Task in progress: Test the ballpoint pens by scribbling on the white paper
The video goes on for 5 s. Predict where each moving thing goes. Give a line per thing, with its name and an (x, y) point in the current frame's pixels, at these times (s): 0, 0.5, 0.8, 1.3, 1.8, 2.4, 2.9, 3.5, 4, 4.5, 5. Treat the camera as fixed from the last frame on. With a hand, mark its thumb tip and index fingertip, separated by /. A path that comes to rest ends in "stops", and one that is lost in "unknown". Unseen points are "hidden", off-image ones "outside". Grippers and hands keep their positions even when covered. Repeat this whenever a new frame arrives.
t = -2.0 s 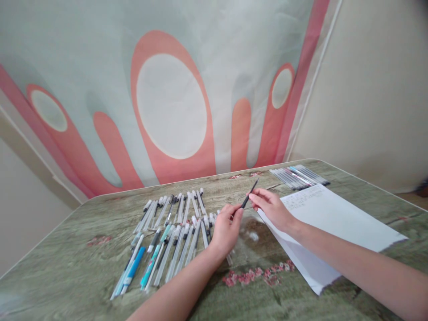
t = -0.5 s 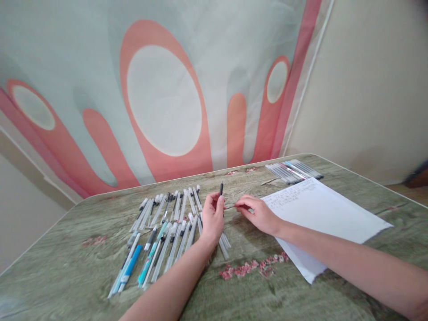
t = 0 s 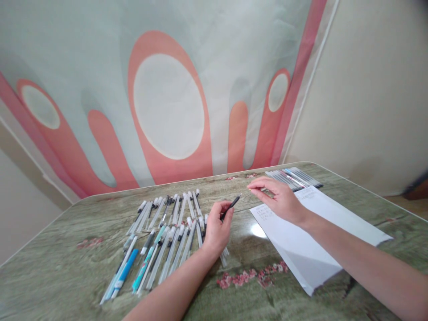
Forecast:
black pen: (229, 207) (231, 209) (232, 209) (233, 209) (235, 210) (235, 210) (236, 210) (237, 214) (305, 183) (319, 195) (324, 191)
left hand: (232, 210)/(232, 206) (233, 212)/(233, 207) (234, 212)/(235, 208) (234, 213)/(236, 209) (235, 214)/(239, 212) (235, 214)/(238, 212) (235, 215)/(239, 212) (238, 217)/(240, 212) (289, 281)/(290, 247) stops
right hand: (256, 192)/(249, 190) (252, 195)/(250, 192) (249, 200)/(247, 198) (248, 202)/(246, 201) (248, 206)/(243, 198) (248, 210)/(246, 202) (249, 213)/(249, 206) (247, 212)/(250, 213) (291, 192)/(290, 193) (301, 198)/(300, 196) (306, 196)/(309, 200)

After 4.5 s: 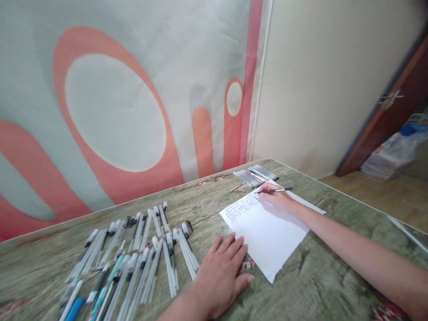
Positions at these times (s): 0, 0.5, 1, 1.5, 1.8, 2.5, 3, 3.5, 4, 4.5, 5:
black pen: (276, 190) (279, 186) (278, 186) (278, 186) (279, 185) (279, 186) (279, 185) (275, 188) (215, 209) (215, 215) (210, 230)
black pen's cap: (189, 226) (189, 226) (189, 226) (189, 226) (189, 226) (189, 226) (189, 226) (189, 226) (191, 224) (193, 222) (185, 215)
right hand: (263, 195)/(262, 194) (266, 192)/(270, 196) (266, 193)/(269, 196) (267, 193)/(270, 196) (267, 193)/(270, 196) (267, 193)/(270, 196) (268, 193)/(270, 196) (259, 194)/(262, 195) (207, 210)/(203, 210) (208, 215)/(206, 215) (209, 236)/(199, 229)

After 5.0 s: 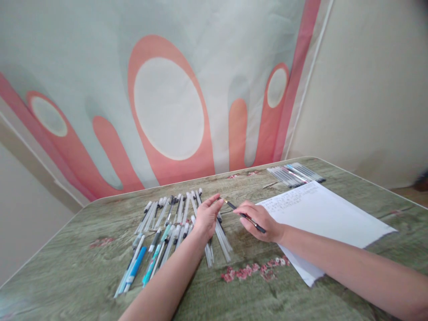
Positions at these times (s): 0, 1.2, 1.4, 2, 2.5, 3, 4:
black pen: (245, 216) (244, 218) (244, 219) (237, 212) (248, 187) (273, 176) (273, 178)
black pen's cap: (220, 200) (226, 201) (228, 202) (220, 199) (236, 179) hidden hidden
left hand: (223, 200)/(220, 196) (228, 202)/(223, 195) (229, 203)/(224, 196) (220, 199)/(215, 193) (225, 203)/(217, 191) (230, 211)/(232, 202) (211, 206)/(215, 201)
right hand: (244, 221)/(235, 213) (243, 221)/(234, 217) (244, 222)/(234, 219) (239, 222)/(230, 214) (256, 196)/(255, 198) (284, 183)/(285, 184) (238, 227)/(238, 225)

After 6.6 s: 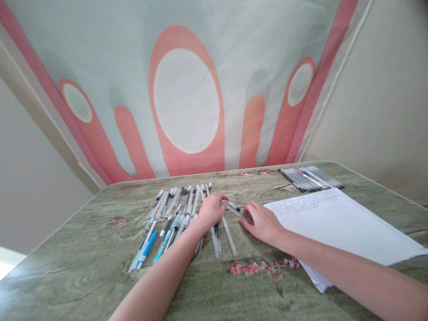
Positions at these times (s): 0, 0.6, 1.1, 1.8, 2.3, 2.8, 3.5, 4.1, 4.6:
translucent white pen: (240, 213) (239, 212) (238, 205) (231, 202) (197, 191) (211, 195) (244, 211) (220, 192) (224, 196)
left hand: (225, 205)/(228, 201) (225, 201)/(227, 198) (225, 189)/(219, 184) (231, 198)/(233, 200) (195, 189)/(196, 191) (203, 190)/(204, 192) (244, 212)/(246, 211) (217, 196)/(221, 192) (222, 199)/(223, 195)
right hand: (243, 219)/(246, 215) (248, 218)/(251, 218) (246, 213)/(248, 216) (241, 214)/(245, 221) (243, 212)/(243, 216) (243, 212)/(244, 215) (265, 201)/(257, 197) (247, 205)/(242, 205) (242, 213)/(237, 211)

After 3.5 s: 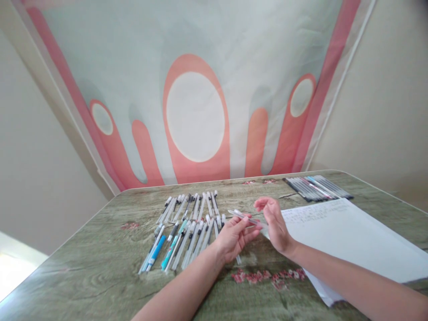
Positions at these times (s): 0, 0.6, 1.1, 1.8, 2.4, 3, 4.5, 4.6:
translucent white pen: (247, 218) (225, 200) (229, 203) (232, 207) stops
left hand: (248, 219)/(250, 218) (222, 203)/(225, 200) (226, 206)/(227, 202) (230, 209)/(231, 205) stops
right hand: (267, 209)/(260, 205) (251, 213)/(246, 213) (246, 221)/(241, 219) (249, 221)/(252, 222) (253, 223)/(251, 226) (247, 220)/(243, 220) (254, 214)/(252, 209) (254, 214)/(252, 209)

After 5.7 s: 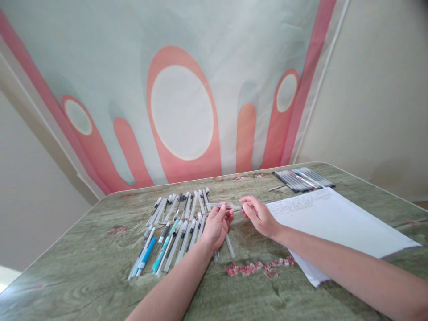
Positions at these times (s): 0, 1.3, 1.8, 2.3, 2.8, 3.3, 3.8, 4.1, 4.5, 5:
translucent white pen: (225, 206) (224, 205) (224, 204) (224, 205) (224, 204) (224, 205) (223, 204) (224, 203) (243, 211) (298, 180)
left hand: (226, 207)/(225, 205) (224, 205)/(223, 204) (223, 204)/(223, 202) (224, 205)/(224, 203) (225, 205)/(224, 204) (226, 205)/(225, 203) (226, 205)/(225, 203) (226, 204)/(225, 202) (238, 209)/(243, 208) (259, 240)/(265, 237)
right hand: (245, 208)/(241, 203) (244, 208)/(244, 214) (244, 206)/(243, 211) (244, 206)/(244, 213) (244, 206)/(245, 216) (244, 204)/(246, 217) (244, 204)/(246, 214) (245, 201)/(247, 210) (240, 215)/(231, 203) (287, 179)/(287, 181)

